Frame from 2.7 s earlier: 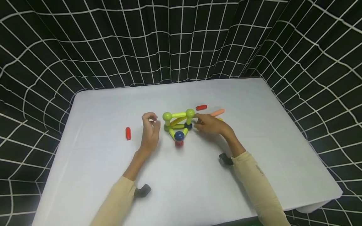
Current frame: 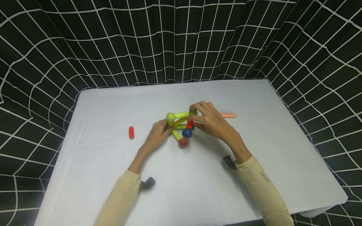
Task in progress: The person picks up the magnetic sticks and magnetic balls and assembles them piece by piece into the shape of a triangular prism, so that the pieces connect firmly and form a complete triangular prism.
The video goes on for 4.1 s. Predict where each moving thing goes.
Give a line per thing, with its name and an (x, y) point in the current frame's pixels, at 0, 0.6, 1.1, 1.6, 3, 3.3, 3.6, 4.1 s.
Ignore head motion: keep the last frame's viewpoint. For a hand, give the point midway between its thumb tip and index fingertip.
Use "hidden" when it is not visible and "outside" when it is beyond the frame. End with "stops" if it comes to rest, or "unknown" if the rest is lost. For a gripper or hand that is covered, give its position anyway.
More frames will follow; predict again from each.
magnetic stick and ball structure: (182, 127) (182, 128) (182, 127) (181, 127) (180, 126) (180, 121) (181, 119) (179, 118)
short red magnetic stick: (190, 124) (189, 123) (189, 123) (189, 123) (189, 121) (185, 113) (182, 110) (182, 110)
short red magnetic stick: (131, 132) (131, 132) (131, 132) (131, 133) (177, 124) (181, 122) stops
long yellow magnetic stick: (218, 121) (218, 121) (218, 121) (218, 121) (218, 121) (218, 121) (214, 126) (182, 130)
left hand: (177, 128) (177, 127) (177, 127) (139, 128) (176, 126) (177, 133) stops
right hand: (195, 123) (195, 119) (195, 120) (193, 127) (192, 125) (211, 119) (222, 130) (189, 133)

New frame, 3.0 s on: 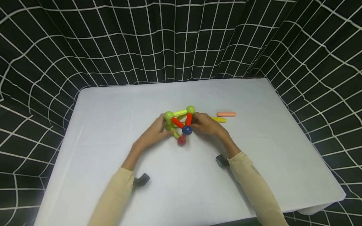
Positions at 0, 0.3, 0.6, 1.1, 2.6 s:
magnetic stick and ball structure: (180, 124) (180, 120) (181, 117) stops
short red magnetic stick: (189, 119) (185, 111) (182, 108) (182, 109) (183, 115)
short red magnetic stick: (178, 122) (181, 121) (182, 118) (181, 118) (174, 109)
long yellow magnetic stick: (218, 119) (218, 119) (214, 124) (183, 128) hidden
right hand: (192, 123) (211, 118) (222, 128) (189, 132) (229, 114)

